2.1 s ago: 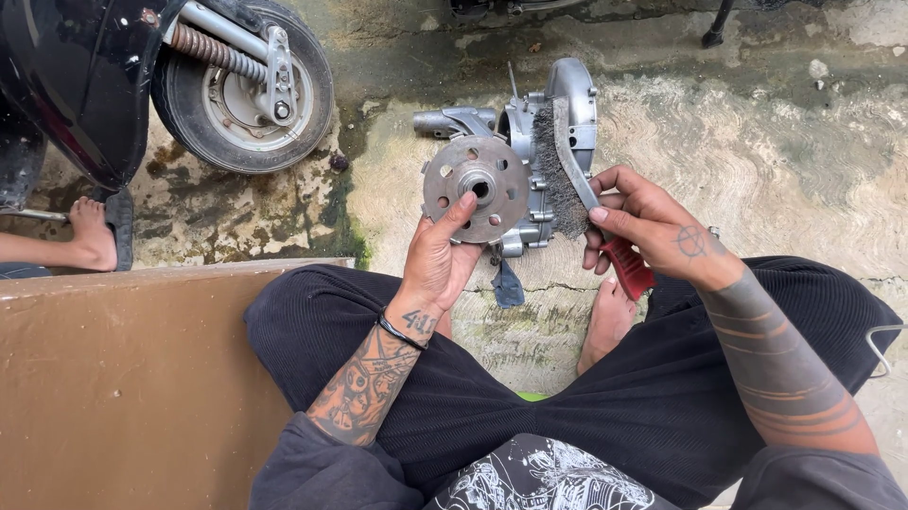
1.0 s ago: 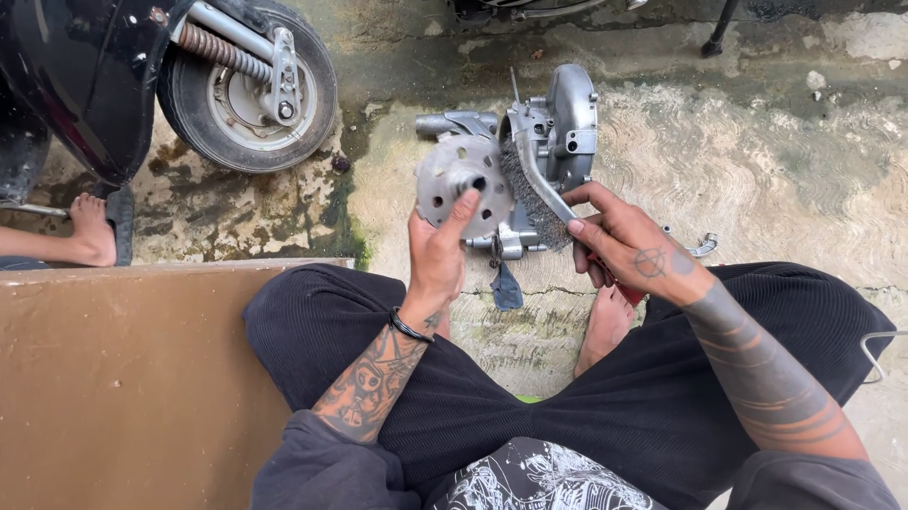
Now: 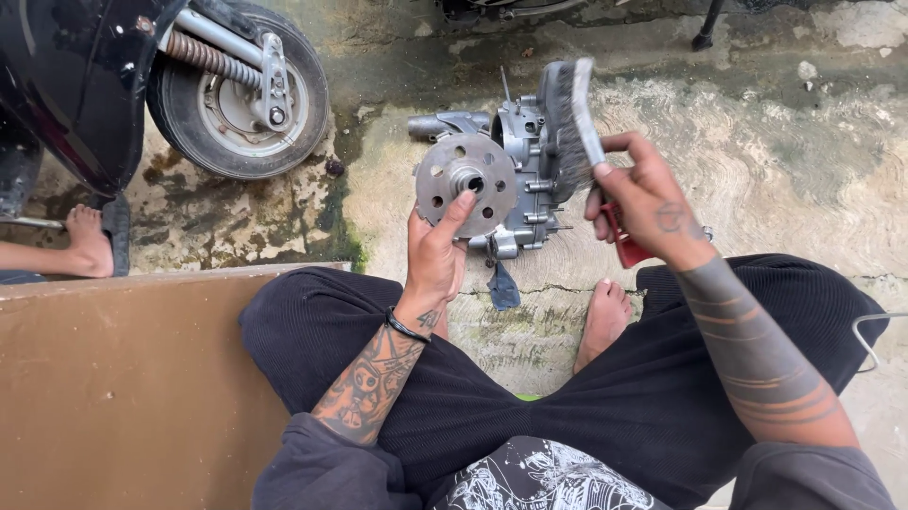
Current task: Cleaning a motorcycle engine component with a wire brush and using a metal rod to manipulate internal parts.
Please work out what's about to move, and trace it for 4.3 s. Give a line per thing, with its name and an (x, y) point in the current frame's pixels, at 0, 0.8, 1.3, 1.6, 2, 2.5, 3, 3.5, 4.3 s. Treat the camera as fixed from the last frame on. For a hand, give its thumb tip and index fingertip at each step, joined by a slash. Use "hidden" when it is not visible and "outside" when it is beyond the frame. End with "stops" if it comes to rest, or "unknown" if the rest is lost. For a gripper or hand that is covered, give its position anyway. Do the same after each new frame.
round metal clutch basket with holes: (467, 184) (474, 196) (489, 212) (444, 189) (491, 217) (425, 188) (425, 188) (460, 143) (634, 225)
wire brush with red handle: (596, 160) (563, 188) (578, 173) (553, 188) (557, 182) (565, 163) (556, 182) (657, 73) outside
left hand: (467, 192)/(461, 174) (481, 205)/(473, 186) (501, 220)/(491, 179) (456, 203)/(445, 169) (514, 241)/(491, 203) (438, 211)/(418, 172) (440, 210)/(404, 179) (446, 149)/(441, 131) (642, 251)/(615, 198)
right hand: (601, 168)/(593, 149) (568, 206)/(559, 171) (582, 191)/(576, 150) (564, 203)/(549, 170) (558, 198)/(555, 161) (571, 178)/(558, 143) (571, 194)/(553, 167) (664, 96)/(667, 49) outside

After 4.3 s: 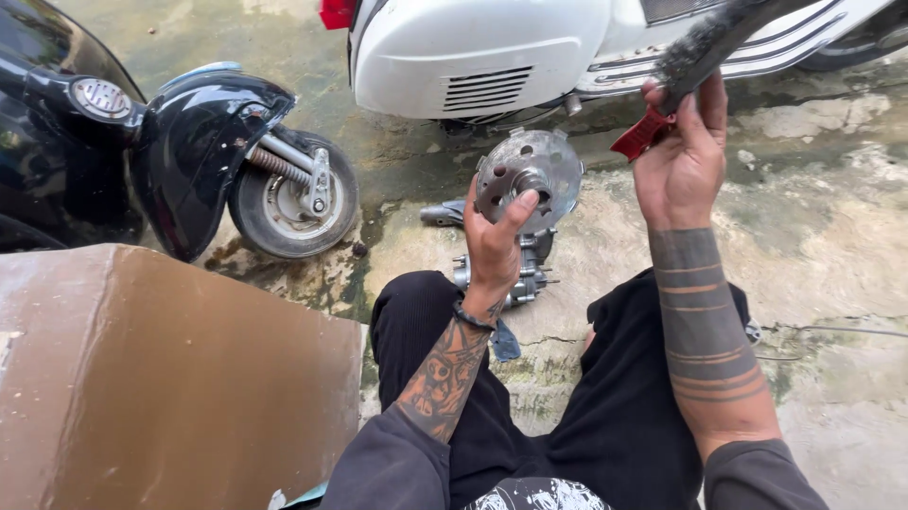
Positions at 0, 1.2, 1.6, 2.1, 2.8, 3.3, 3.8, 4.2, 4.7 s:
round metal clutch basket with holes: (528, 184) (487, 150) (452, 167) (430, 155) (449, 174) (451, 183) (444, 185) (451, 189) (460, 187)
wire brush with red handle: (695, 68) (570, 71) (529, 99) (546, 92) (481, 140) (488, 145) (476, 157) (480, 155) (501, 128)
left hand: (531, 194)/(517, 173) (438, 148)/(481, 134) (414, 175)/(439, 150) (382, 152)/(425, 132) (405, 164)/(441, 153) (397, 169)/(445, 161) (391, 173)/(436, 163) (417, 179)/(441, 171) (428, 180)/(450, 173)
right hand: (689, 98)/(711, 66) (580, 74)/(574, 61) (538, 100)/(534, 92) (549, 93)/(547, 86) (478, 142)/(474, 136) (488, 146)/(486, 141) (472, 159)/(472, 155) (478, 155)/(479, 153) (497, 128)/(497, 126)

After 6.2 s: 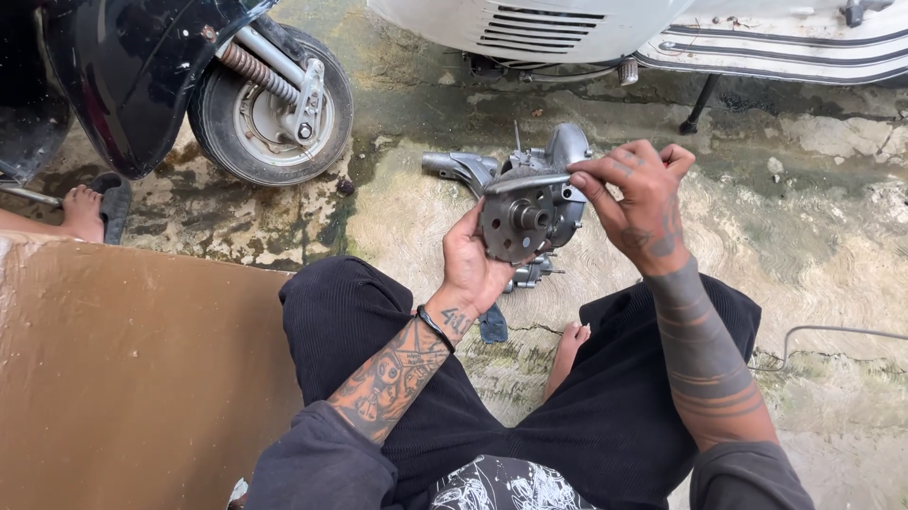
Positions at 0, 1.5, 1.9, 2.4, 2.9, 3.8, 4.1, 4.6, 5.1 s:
wire brush with red handle: (573, 176) (578, 183) (582, 174) (566, 190) (563, 195) (567, 195) (567, 195) (585, 180) (570, 196)
left hand: (487, 199)/(514, 199) (474, 214)/(507, 200) (472, 215)/(502, 206) (477, 209)/(501, 210) (476, 209)/(503, 211) (476, 215)/(509, 209) stops
right hand: (569, 175)/(571, 173) (574, 178)/(578, 169) (576, 168)/(581, 166) (558, 186)/(567, 184) (555, 192)/(566, 189) (555, 194)/(563, 182) (556, 196)/(566, 182) (580, 172)/(582, 176) (558, 197)/(566, 184)

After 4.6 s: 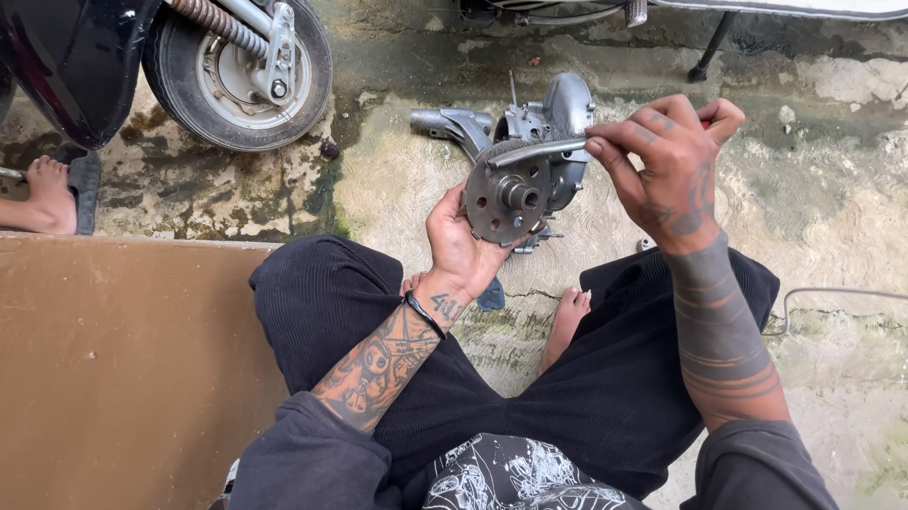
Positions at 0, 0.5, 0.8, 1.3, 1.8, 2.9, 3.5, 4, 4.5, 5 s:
wire brush with red handle: (590, 142) (573, 160) (571, 162) (579, 152) (586, 148) (561, 172) (568, 167) (582, 147) (586, 147) (577, 155)
right hand: (585, 132)/(587, 137) (560, 162)/(569, 146) (559, 164)/(570, 147) (571, 151)/(577, 141) (579, 142)/(584, 141) (554, 163)/(557, 161) (559, 160)/(562, 155) (574, 141)/(584, 136) (579, 139)/(583, 140) (567, 147)/(576, 144)

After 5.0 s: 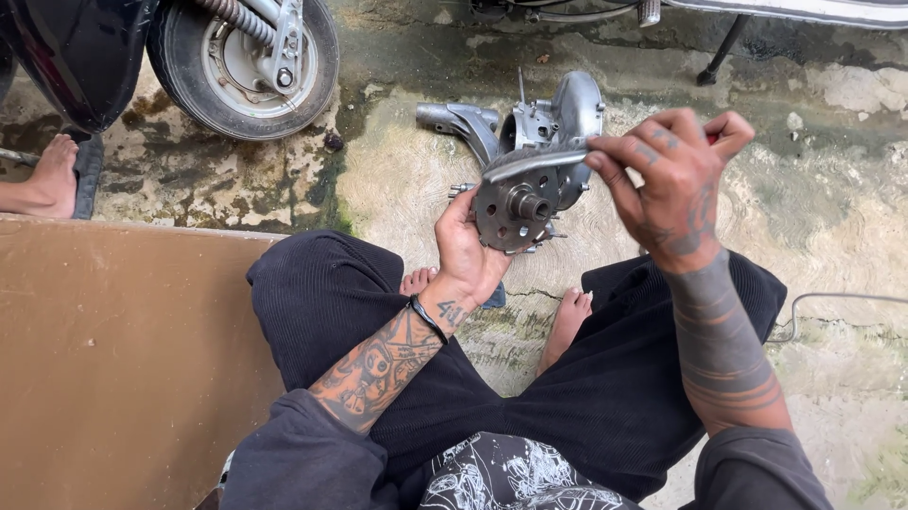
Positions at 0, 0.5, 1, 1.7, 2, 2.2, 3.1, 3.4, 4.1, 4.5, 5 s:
wire brush with red handle: (590, 154) (588, 157) (598, 151) (601, 152) (597, 152) (592, 158) (605, 149) (654, 119) (653, 127) stops
right hand: (581, 147)/(590, 144) (579, 148)/(587, 147) (591, 141)/(595, 143) (593, 141)/(598, 141) (589, 144)/(595, 144) (585, 147)/(591, 147) (598, 140)/(605, 140) (645, 107)/(659, 110) (649, 120)/(653, 123) stops

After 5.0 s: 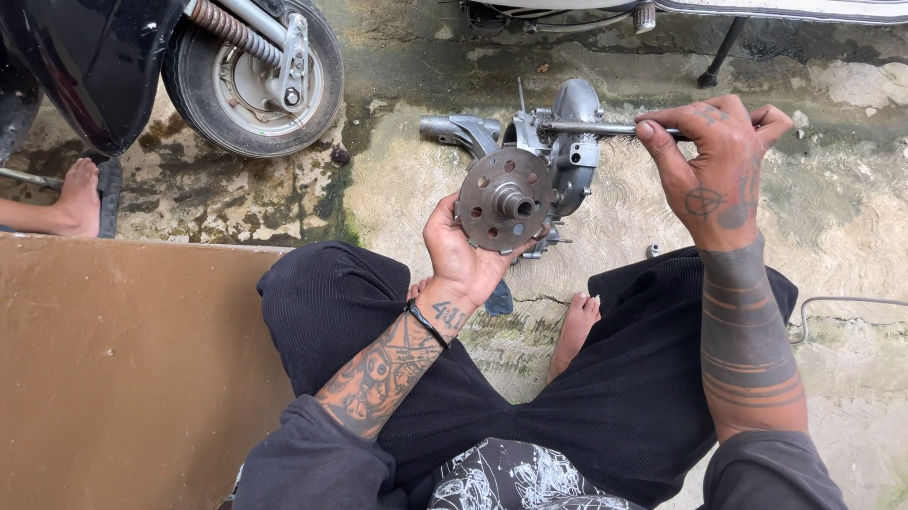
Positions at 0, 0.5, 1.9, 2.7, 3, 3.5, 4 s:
round metal clutch basket with holes: (506, 200) (507, 201) (459, 171) (496, 195) (499, 194) (506, 198) (531, 203)
wire brush with red handle: (641, 130) (592, 154) (621, 153) (576, 163) (587, 158) (579, 166) (580, 176)
left hand: (465, 196)/(500, 180) (469, 195)/(501, 182) (414, 177)/(443, 149) (459, 190)/(477, 184) (463, 191)/(479, 187) (475, 197)/(493, 182) (499, 207)/(521, 187)
right hand: (638, 123)/(643, 128) (586, 145)/(592, 146) (615, 147)/(621, 147) (570, 160)/(579, 156) (582, 149)/(587, 147) (572, 160)/(579, 155) (572, 171)/(579, 167)

